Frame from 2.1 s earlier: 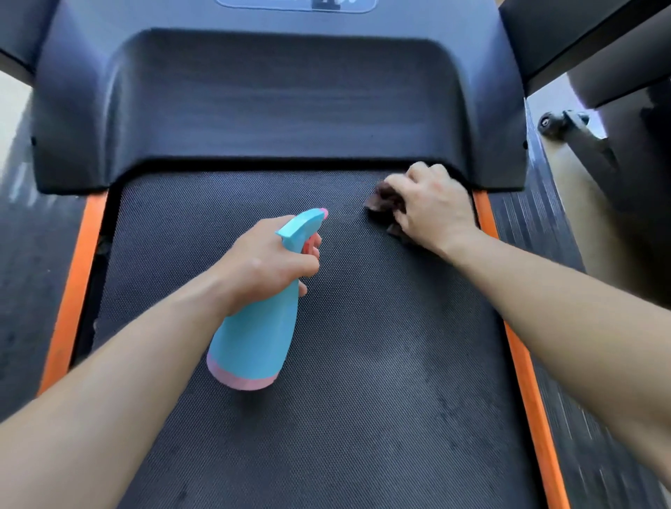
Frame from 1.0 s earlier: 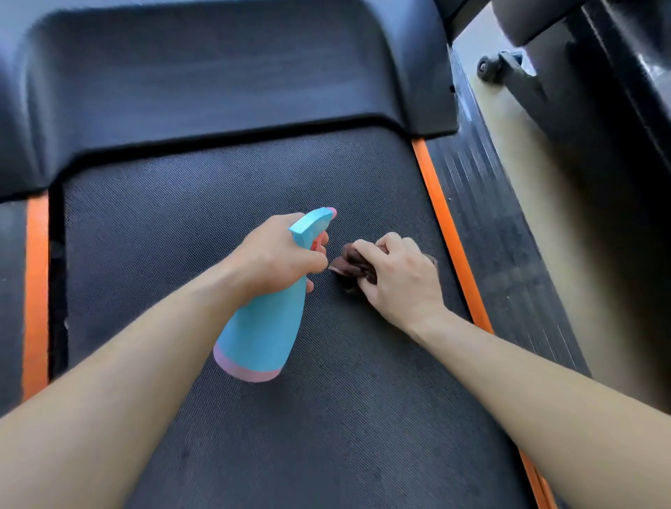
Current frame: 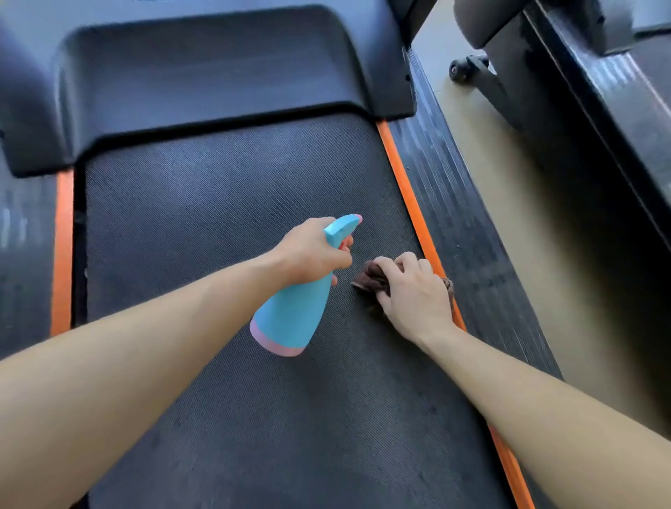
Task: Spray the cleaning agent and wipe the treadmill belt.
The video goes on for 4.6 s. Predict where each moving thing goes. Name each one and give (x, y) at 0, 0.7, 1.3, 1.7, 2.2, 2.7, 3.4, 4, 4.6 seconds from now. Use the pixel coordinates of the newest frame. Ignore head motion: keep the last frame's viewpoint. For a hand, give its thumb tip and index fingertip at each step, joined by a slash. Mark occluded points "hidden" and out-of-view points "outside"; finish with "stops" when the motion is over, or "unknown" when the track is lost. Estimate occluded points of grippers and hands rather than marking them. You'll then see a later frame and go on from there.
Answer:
blue and pink spray bottle: (302, 292) (307, 285) (271, 302) (275, 297) (274, 297) (278, 295) (278, 291) (273, 295) (264, 333)
dark brown cloth: (382, 282) (382, 268) (395, 242) (379, 201) (390, 255) (376, 182) (380, 216) (378, 225) (379, 249)
left hand: (346, 261)/(347, 251) (349, 253)/(348, 239) (312, 267)/(317, 251) (313, 261)/(319, 248) (309, 263)/(319, 240) (317, 260)/(321, 249) (314, 256)/(319, 241) (313, 260)/(320, 242) (300, 295)/(305, 284)
right hand: (375, 290)/(377, 262) (382, 274)/(383, 248) (393, 252)/(408, 244) (374, 200)/(389, 194) (389, 278)/(383, 240) (365, 186)/(380, 175) (371, 226)/(384, 213) (369, 227)/(381, 217) (359, 270)/(376, 239)

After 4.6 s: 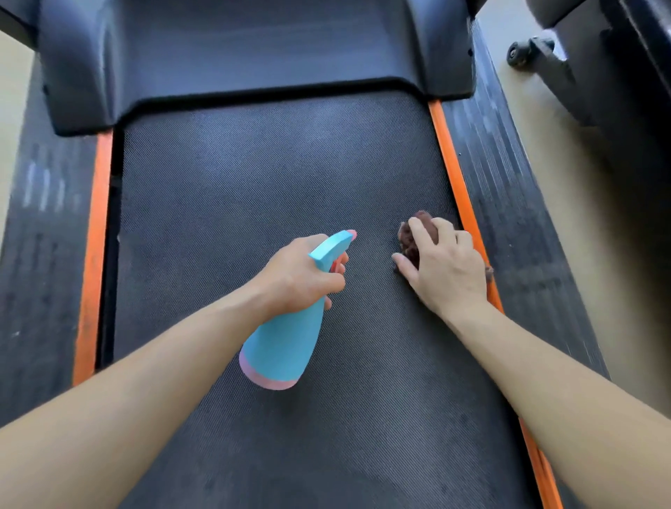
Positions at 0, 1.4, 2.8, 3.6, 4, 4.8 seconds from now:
blue and pink spray bottle: (292, 318) (259, 349) (274, 338) (327, 326) (339, 330) (316, 327)
dark brown cloth: (420, 241) (386, 211) (391, 289) (416, 257) (431, 360) (433, 213)
left hand: (333, 281)/(340, 271) (304, 308)/(308, 293) (321, 298)/(324, 285) (373, 295)/(377, 279) (385, 305)/(395, 296) (367, 299)/(370, 288)
right hand: (396, 262)/(417, 230) (363, 215)/(380, 191) (381, 296)/(388, 273) (408, 259)/(420, 241) (423, 367)/(436, 337) (410, 211)/(443, 199)

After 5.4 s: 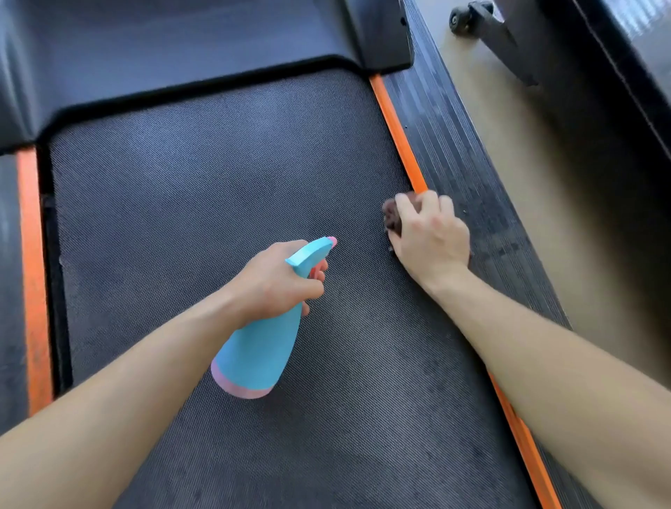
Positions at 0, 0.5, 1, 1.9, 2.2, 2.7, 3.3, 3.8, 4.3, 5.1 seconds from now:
blue and pink spray bottle: (268, 324) (270, 327) (251, 339) (182, 383) (180, 387) (223, 417) (188, 438) (171, 411) (180, 397) (156, 418)
dark brown cloth: (404, 218) (413, 258) (391, 286) (310, 310) (307, 310) (334, 300) (309, 231) (284, 283) (285, 311) (246, 255)
left hand: (317, 291)/(319, 280) (311, 291)/(317, 281) (296, 304)/(299, 291) (202, 334)/(199, 314) (209, 346)/(195, 313) (247, 385)/(257, 334) (212, 396)/(225, 347) (198, 369)/(203, 323) (208, 356)/(211, 327) (182, 374)/(189, 342)
right hand: (393, 233)/(407, 207) (407, 274)/(418, 244) (382, 306)/(393, 278) (301, 336)/(309, 292) (299, 334)/(308, 289) (327, 311)/(337, 274) (303, 224)/(312, 191) (283, 301)/(272, 272) (289, 325)/(269, 296) (245, 269)/(238, 238)

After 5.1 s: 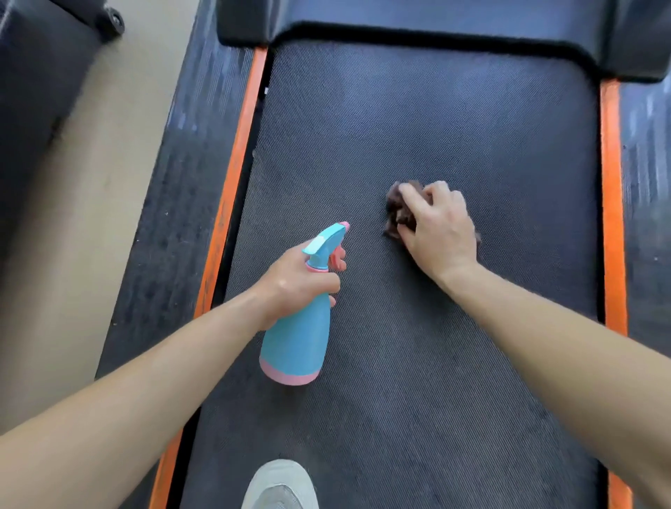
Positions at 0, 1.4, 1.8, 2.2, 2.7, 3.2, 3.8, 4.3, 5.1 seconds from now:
blue and pink spray bottle: (302, 311) (254, 370) (247, 344) (247, 325) (236, 331) (234, 327) (235, 328) (231, 327) (204, 385)
dark brown cloth: (407, 211) (372, 292) (364, 186) (333, 240) (323, 239) (313, 226) (328, 221) (312, 219) (305, 297)
left hand: (332, 286)/(346, 263) (286, 339)/(289, 325) (270, 311)/(282, 268) (267, 293)/(278, 260) (262, 298)/(268, 274) (258, 293)/(266, 271) (260, 295)/(268, 272) (256, 294)/(266, 269) (234, 343)/(230, 335)
right hand: (400, 223)/(406, 192) (367, 299)/(375, 261) (354, 178)/(367, 151) (334, 253)/(325, 226) (323, 251)/(313, 223) (311, 234)/(303, 208) (327, 232)/(324, 203) (308, 228)/(304, 202) (307, 312)/(293, 281)

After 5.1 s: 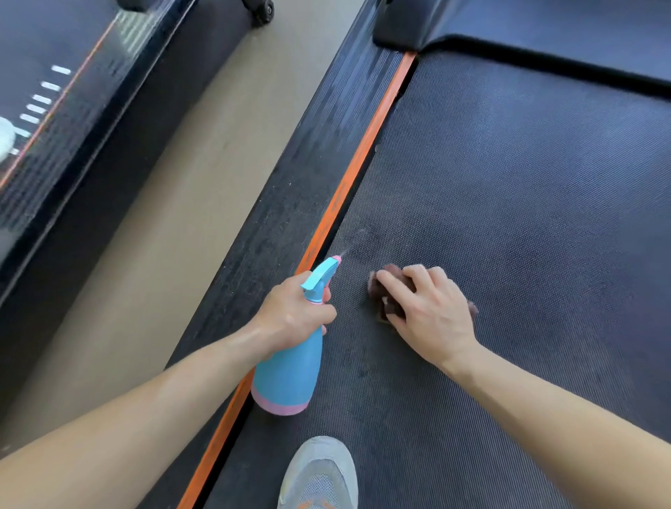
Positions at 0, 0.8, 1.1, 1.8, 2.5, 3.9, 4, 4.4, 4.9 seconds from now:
blue and pink spray bottle: (295, 342) (301, 298) (295, 296) (298, 292) (302, 301) (283, 314) (279, 316) (283, 318) (280, 340)
dark brown cloth: (394, 293) (367, 236) (368, 210) (359, 248) (387, 206) (357, 242) (358, 233) (356, 238) (345, 313)
left hand: (327, 314)/(326, 305) (326, 268)/(335, 239) (318, 265)/(329, 245) (321, 264)/(332, 237) (327, 271)/(339, 247) (311, 285)/(323, 253) (305, 287)/(319, 258) (311, 290)/(322, 264) (315, 308)/(323, 284)
right hand: (391, 307)/(386, 274) (369, 237)/(365, 213) (361, 217)/(363, 195) (361, 258)/(350, 232) (383, 217)/(381, 186) (356, 253)/(355, 222) (349, 252)/(353, 220) (353, 243)/(355, 225) (344, 329)/(336, 301)

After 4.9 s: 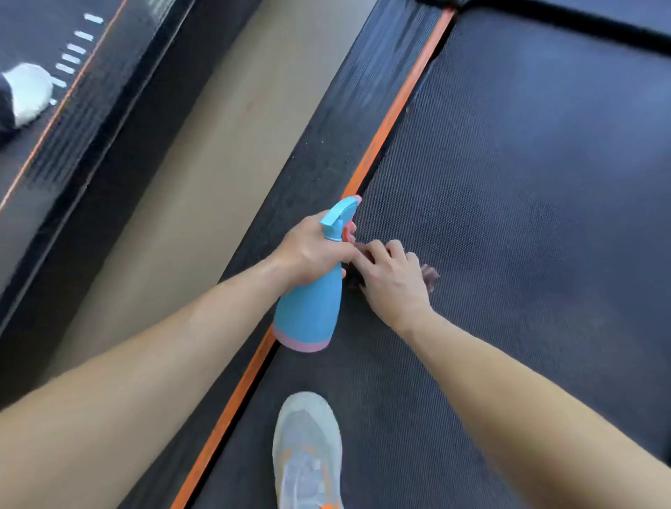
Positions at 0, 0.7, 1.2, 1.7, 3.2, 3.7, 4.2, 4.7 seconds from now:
blue and pink spray bottle: (317, 280) (326, 328) (314, 354) (295, 371) (280, 338) (282, 337) (284, 341) (302, 350)
dark brown cloth: (369, 267) (413, 311) (421, 307) (421, 311) (356, 235) (364, 225) (359, 246) (410, 238)
left hand: (350, 252)/(356, 233) (363, 310)/(380, 290) (341, 323)/(353, 303) (321, 340)/(320, 335) (300, 309)/(311, 268) (300, 307)/(310, 262) (304, 311)/(315, 267) (326, 321)/(339, 295)
right hand: (368, 281)/(362, 254) (405, 321)/(410, 288) (411, 311)/(425, 288) (414, 313)/(424, 288) (344, 242)/(351, 215) (357, 225)/(367, 207) (354, 251)/(362, 227) (405, 241)/(417, 216)

